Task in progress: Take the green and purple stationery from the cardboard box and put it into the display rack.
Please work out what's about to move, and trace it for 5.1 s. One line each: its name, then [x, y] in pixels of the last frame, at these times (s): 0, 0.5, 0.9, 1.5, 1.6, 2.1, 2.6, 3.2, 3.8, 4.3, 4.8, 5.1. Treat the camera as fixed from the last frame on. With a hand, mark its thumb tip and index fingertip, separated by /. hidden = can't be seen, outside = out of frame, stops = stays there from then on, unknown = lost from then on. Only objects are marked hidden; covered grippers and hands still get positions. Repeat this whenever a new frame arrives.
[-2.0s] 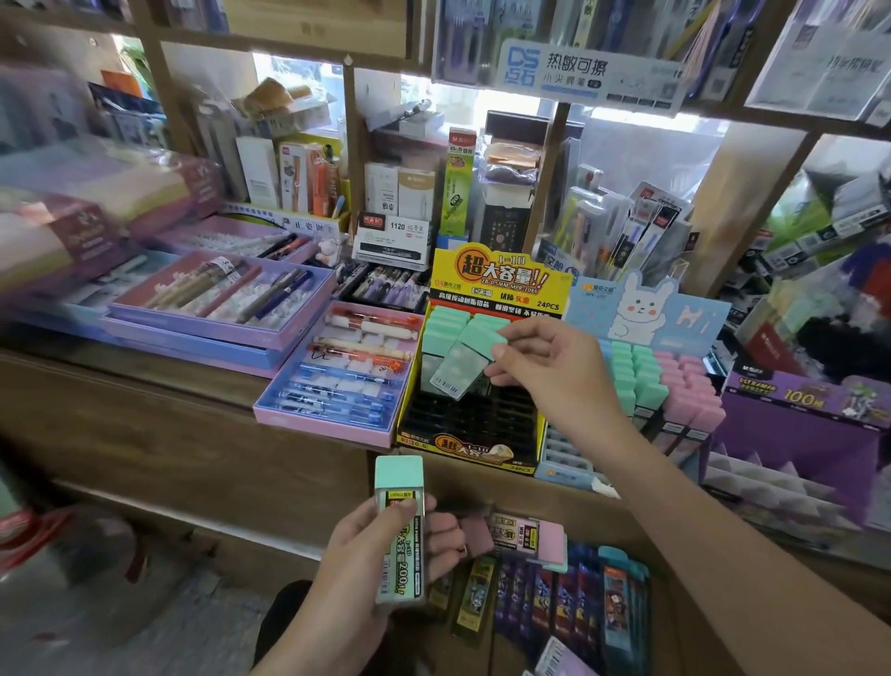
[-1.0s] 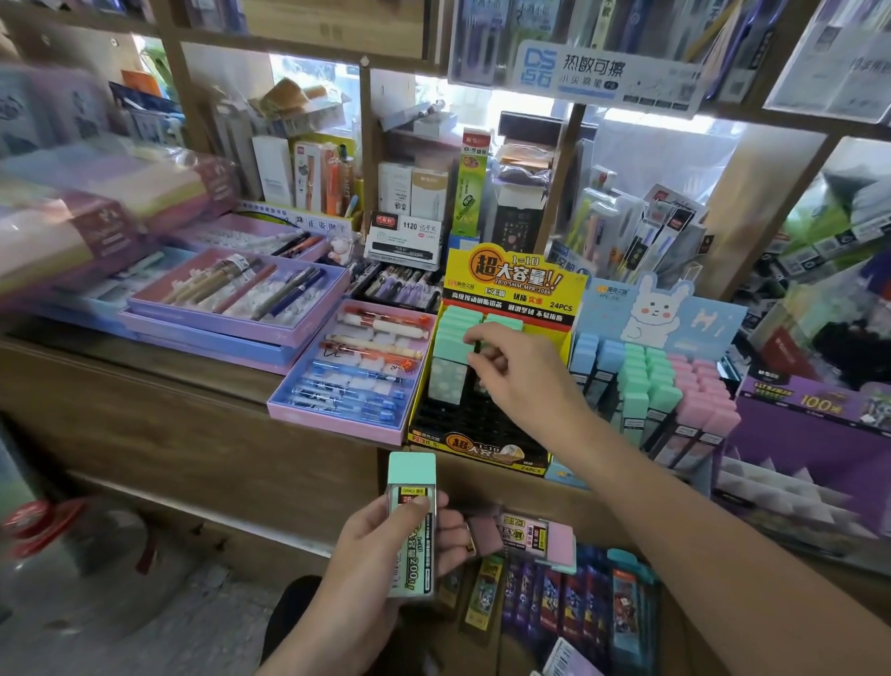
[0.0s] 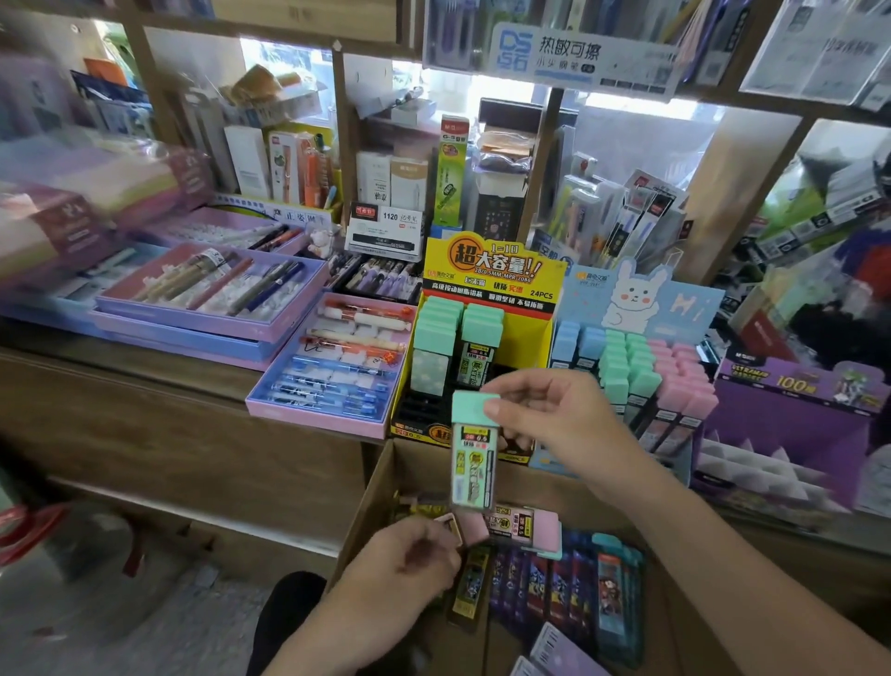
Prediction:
green lead case with yellow label: [473, 450] [488, 348] [480, 353] [477, 356] [475, 355] [473, 354] [473, 360] stops
purple lead case: [565, 655] [565, 655] [565, 655] [565, 655] [565, 655] [565, 655] [565, 655] [565, 655] outside outside outside outside
purple lead case: [526, 669] [526, 669] [526, 669] [526, 669] [526, 669] [526, 669] [526, 669] [526, 669] outside outside outside outside
left hand: [460, 557]/[464, 549] [477, 599]/[467, 588] [473, 599]/[465, 583] [471, 600]/[464, 587] [468, 600]/[464, 587] [469, 599]/[465, 585] [469, 602]/[466, 588] outside/[486, 641] outside/[553, 616] outside outside outside
right hand: [488, 409]/[483, 396] [511, 326]/[512, 315] [502, 330]/[497, 321] [495, 332]/[492, 320] [495, 328]/[490, 319] [495, 328]/[489, 319] [493, 338]/[486, 326] [581, 660]/[584, 633] outside outside outside outside

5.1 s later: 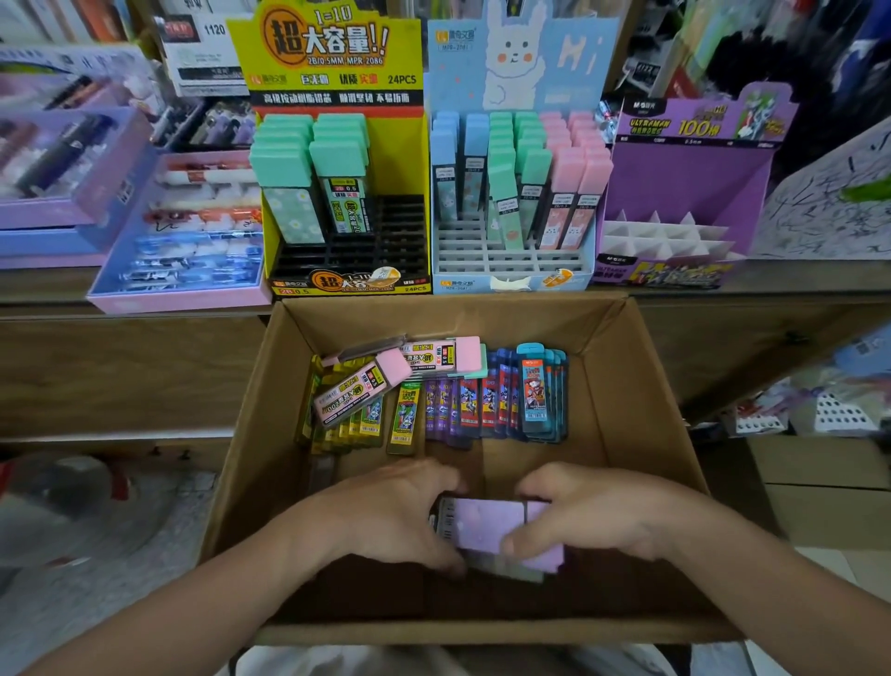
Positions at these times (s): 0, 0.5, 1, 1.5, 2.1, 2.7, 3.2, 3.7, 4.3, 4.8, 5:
purple lead case: [498, 531] [484, 445] [424, 363] [376, 177] [358, 126] [359, 135] [316, 114] [261, 51] [261, 51] hidden hidden
purple lead case: [496, 553] [462, 416] [381, 321] [257, 320] [241, 317] [239, 316] [229, 312] [249, 310] [334, 127] [347, 128] [349, 133]
green dotted lead case: [494, 566] [436, 437] [366, 348] [258, 319] [256, 318] [257, 319] [254, 318] [267, 322] [288, 343] stops
left hand: [467, 563]/[472, 492] [482, 456]/[485, 442] [393, 349]/[433, 361] [302, 327]/[335, 333] [299, 326]/[328, 325] [299, 329]/[334, 326] [300, 326]/[334, 323] [318, 330]/[344, 324] [306, 333]/[337, 332] stops
right hand: [508, 552]/[512, 533] [501, 440]/[481, 403] [463, 340]/[458, 318] [422, 154]/[413, 139] [400, 107]/[383, 98] [404, 104]/[393, 109] [383, 128]/[365, 124] [324, 285]/[323, 266] [386, 114]/[384, 97] [399, 130]/[391, 117] [399, 123]/[389, 101]

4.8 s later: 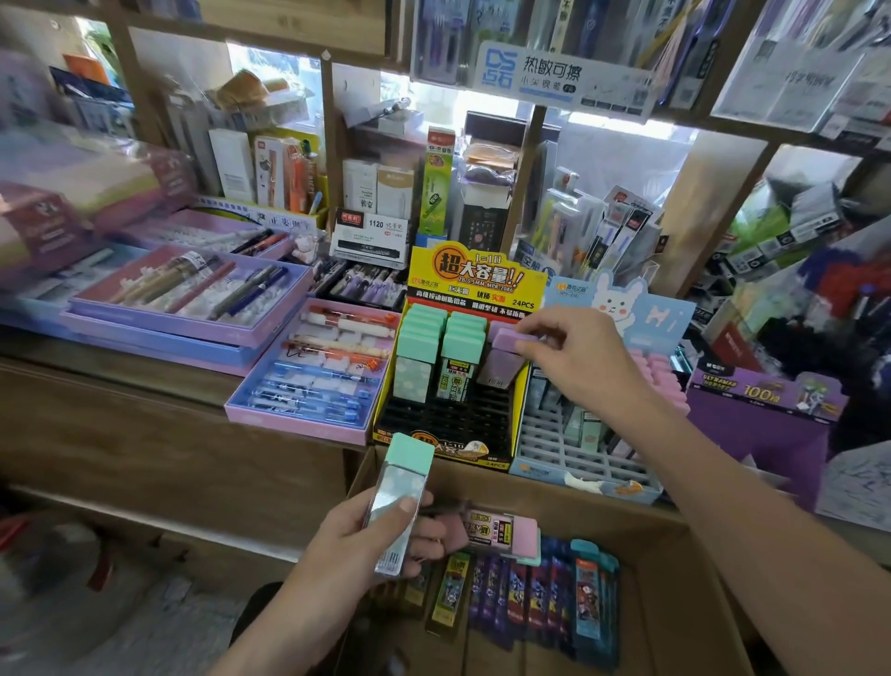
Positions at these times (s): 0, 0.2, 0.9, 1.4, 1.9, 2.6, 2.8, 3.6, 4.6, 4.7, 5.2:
green dotted lead case: [398, 502] [399, 502] [398, 504] [400, 501] [448, 422] [417, 371] [415, 377] [412, 371] [409, 379] stops
left hand: [412, 495]/[429, 493] [413, 495]/[430, 494] [413, 495]/[431, 492] [417, 490]/[434, 490] [457, 598]/[460, 589] [428, 614]/[423, 596] [427, 597]/[430, 587] [442, 643]/[447, 627] [433, 656]/[441, 637] [432, 654]/[440, 629] [382, 602]/[410, 562]
right hand: [518, 342]/[513, 331] [518, 336]/[514, 320] [516, 336]/[510, 329] [423, 445]/[420, 433] [461, 386]/[459, 375] [436, 348]/[433, 342] [432, 344]/[429, 337] [425, 343]/[420, 333] [446, 413]/[432, 384] [460, 477]/[444, 460] [427, 671]/[415, 622]

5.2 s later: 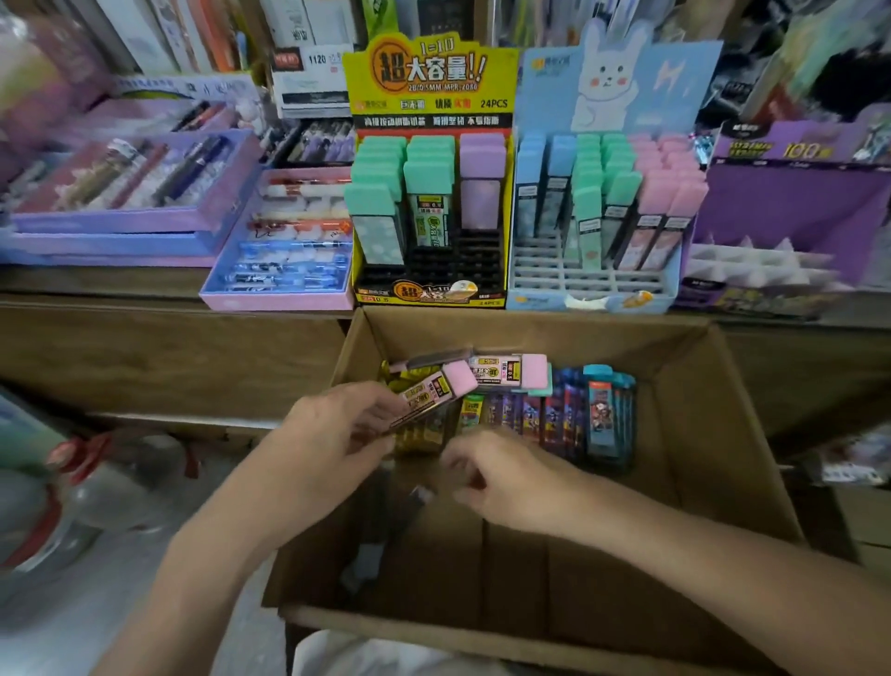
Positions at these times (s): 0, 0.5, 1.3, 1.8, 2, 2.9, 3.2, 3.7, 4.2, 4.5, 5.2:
pink lead case with yellow label: [508, 371] [507, 370] [515, 363] [506, 392] [498, 402] [475, 324] [420, 340] [426, 243] [385, 159] [366, 163] [328, 114]
pink lead case with yellow label: [429, 393] [439, 388] [450, 379] [463, 371] [468, 380] [453, 375] [432, 387] [382, 330] [367, 330] [367, 330] [367, 312]
green dotted lead case: hidden hidden hidden hidden hidden [425, 367] [419, 339] [358, 315] stops
left hand: [389, 441]/[409, 405] [434, 409]/[431, 343] [440, 404]/[438, 371] [480, 402]/[456, 388] [485, 408]/[475, 393] [500, 402]/[498, 385] [490, 381]/[490, 366] [387, 314]/[412, 325] [388, 325]/[401, 323] [389, 325]/[401, 323] [397, 326]/[414, 325]
right hand: [448, 491]/[432, 456] [516, 383]/[526, 348] [522, 374]/[525, 373] [530, 379]/[531, 365] [526, 388]/[519, 376] [499, 327]/[491, 320] [467, 321]/[478, 318] [507, 237]/[503, 221] [458, 170]/[450, 151] [442, 188]/[434, 164] [439, 202]/[431, 202]

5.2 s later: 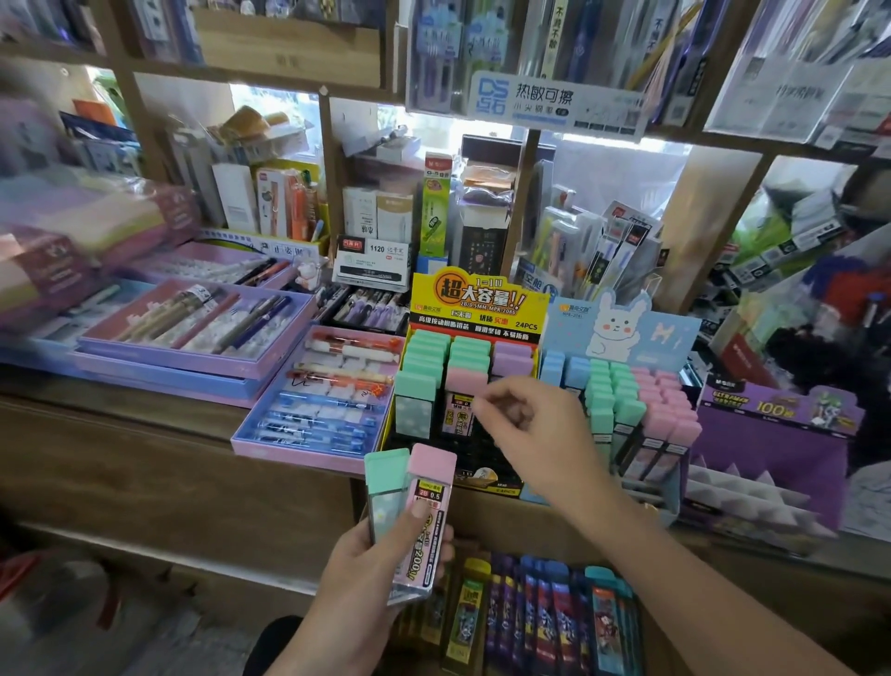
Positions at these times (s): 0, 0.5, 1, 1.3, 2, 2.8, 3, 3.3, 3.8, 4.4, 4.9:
pink lead case with yellow label: [461, 404] [467, 375] stops
pink lead case with yellow label: [423, 518] [431, 517] [481, 415] [478, 397] [462, 411] stops
green dotted lead case: [387, 499] [393, 498] [396, 529] [393, 530] [394, 531] [414, 517] [424, 520] [439, 492] [433, 400] [412, 415] [407, 416]
green dotted lead case: hidden hidden [372, 482] [369, 483] [371, 481] [383, 495] [389, 498] [395, 514] [382, 512] stops
left hand: [429, 516]/[439, 510] [432, 513]/[441, 512] [410, 499]/[432, 510] [408, 498]/[428, 509] [409, 501]/[429, 513] [430, 519]/[438, 504] [439, 524]/[450, 511] [423, 506]/[436, 503] [395, 501]/[420, 502] stops
right hand: [479, 403]/[474, 404] [451, 467]/[458, 454] [511, 389]/[513, 372] [502, 384]/[503, 366] [480, 396]/[476, 383] [471, 434]/[463, 427] [443, 466]/[443, 443] [462, 447]/[461, 429] [465, 387]/[463, 371] [437, 400]/[434, 382] [434, 399]/[421, 372]

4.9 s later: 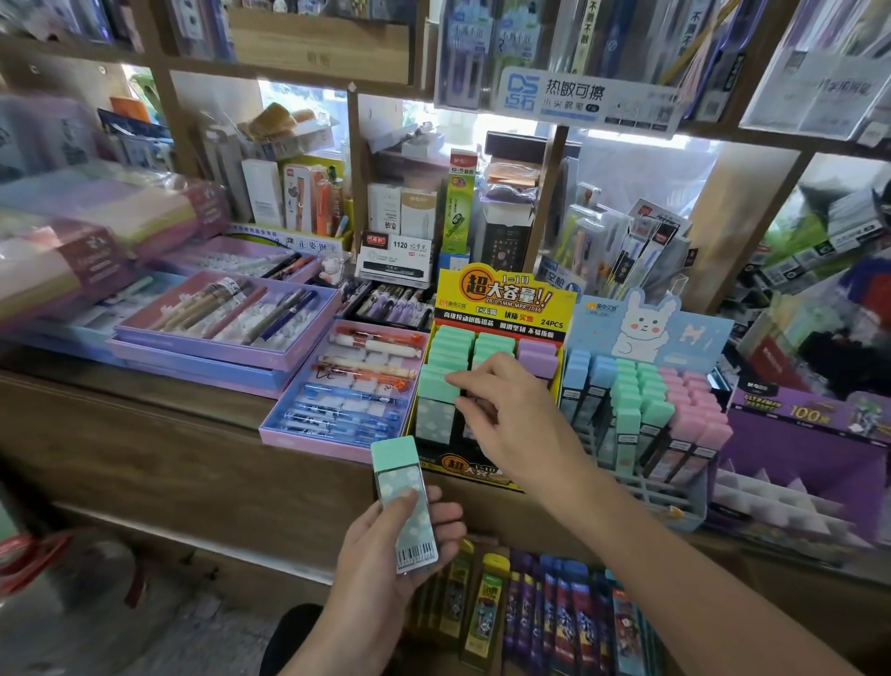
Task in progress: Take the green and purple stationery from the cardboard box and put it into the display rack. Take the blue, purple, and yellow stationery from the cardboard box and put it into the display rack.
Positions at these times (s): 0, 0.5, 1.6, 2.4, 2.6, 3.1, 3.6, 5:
green dotted lead case: [436, 410] [454, 396] stops
green dotted lead case: [405, 505] [410, 496] [427, 408] [432, 420] stops
slim light blue lead case: hidden hidden outside outside outside outside outside [446, 643]
left hand: [416, 490]/[442, 494] [419, 488]/[429, 478] [421, 409]/[432, 381] [417, 422]/[421, 402] [416, 420]/[418, 406] [409, 498]/[423, 464] [363, 675]/[379, 633] [443, 609]/[453, 589]
right hand: [460, 395]/[447, 368] [569, 583]/[557, 562] [607, 639]/[602, 628] [609, 636]/[602, 623] [606, 635]/[600, 621] [563, 659]/[553, 646] outside [459, 655]/[427, 640]

